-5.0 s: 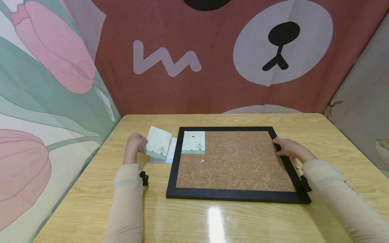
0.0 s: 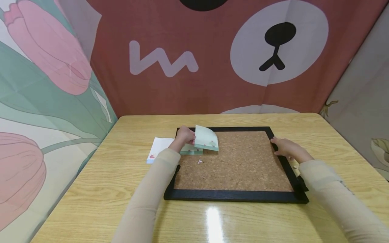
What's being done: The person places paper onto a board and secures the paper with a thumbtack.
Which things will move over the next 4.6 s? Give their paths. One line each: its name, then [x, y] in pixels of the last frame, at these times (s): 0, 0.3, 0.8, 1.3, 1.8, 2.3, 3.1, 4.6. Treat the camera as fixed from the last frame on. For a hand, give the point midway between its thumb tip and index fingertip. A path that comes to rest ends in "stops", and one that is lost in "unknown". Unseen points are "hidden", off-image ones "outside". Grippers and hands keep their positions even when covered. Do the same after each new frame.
pale green illustrated note paper: [206, 138] [206, 139] [205, 140] [206, 139] [209, 141] [211, 141] stops
left hand: [198, 137] [197, 137] [196, 137] [197, 137] [201, 138] [202, 140] [207, 146] [208, 145]

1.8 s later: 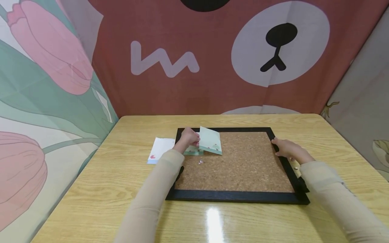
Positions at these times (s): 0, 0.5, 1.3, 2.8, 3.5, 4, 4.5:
left hand: [201, 139] [203, 140] [208, 147] [209, 146] stops

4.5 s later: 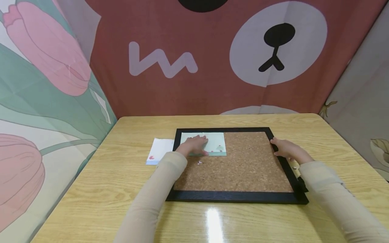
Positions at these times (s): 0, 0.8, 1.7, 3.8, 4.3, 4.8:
small metal thumbtack: hidden hidden [295, 169] hidden [289, 157] [286, 152]

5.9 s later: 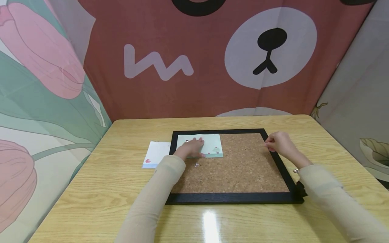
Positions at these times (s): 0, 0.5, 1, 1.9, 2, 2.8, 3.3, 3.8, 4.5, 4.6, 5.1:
small metal thumbtack: [266, 145] [258, 143] [250, 142] [241, 142] [239, 142] [231, 142] [227, 142] [224, 141] [218, 138] [217, 138] [212, 138]
right hand: [267, 146] [261, 145] [253, 144] [241, 143] [240, 144] [232, 144] [230, 143] [228, 142] [220, 140] [219, 139] [214, 138]

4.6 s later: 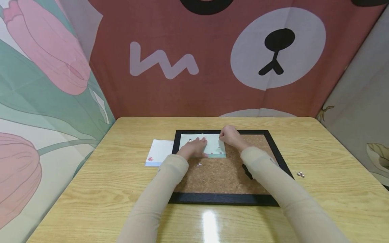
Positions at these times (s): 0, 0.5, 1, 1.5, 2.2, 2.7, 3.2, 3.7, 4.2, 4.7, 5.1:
small metal thumbtack: [220, 138] [215, 138] stops
right hand: [222, 140] [218, 138] [214, 139] [214, 138] [215, 135] [214, 138] stops

